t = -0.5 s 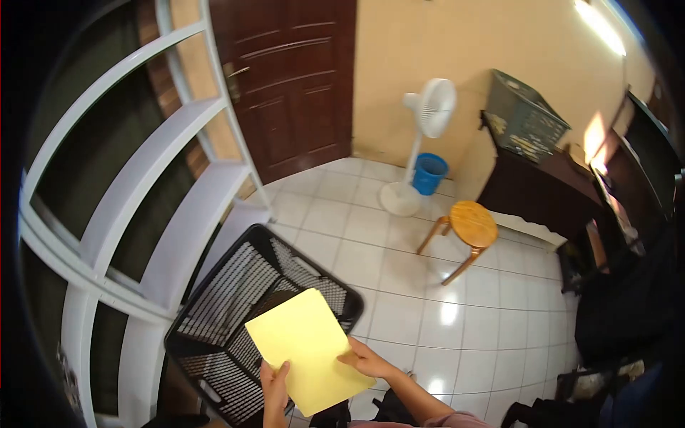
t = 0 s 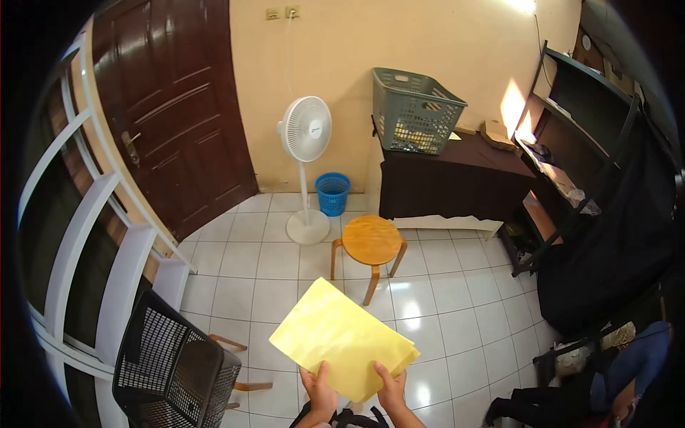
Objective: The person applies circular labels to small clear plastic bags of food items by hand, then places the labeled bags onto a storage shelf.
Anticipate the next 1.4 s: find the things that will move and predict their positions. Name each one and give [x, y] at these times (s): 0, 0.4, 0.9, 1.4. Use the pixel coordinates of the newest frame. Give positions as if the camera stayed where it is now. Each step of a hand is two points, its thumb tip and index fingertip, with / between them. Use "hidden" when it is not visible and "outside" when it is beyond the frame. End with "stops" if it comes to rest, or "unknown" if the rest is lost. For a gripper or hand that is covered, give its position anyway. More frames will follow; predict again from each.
yellow paper envelope: [344, 338] [405, 249] [472, 191] [487, 158]
left hand: [325, 363]/[312, 350] [394, 272]/[380, 261] [402, 212]/[393, 212] [402, 243]/[392, 251]
right hand: [375, 366]/[380, 353] [431, 281]/[439, 271] [477, 212]/[481, 210] [488, 170]/[491, 171]

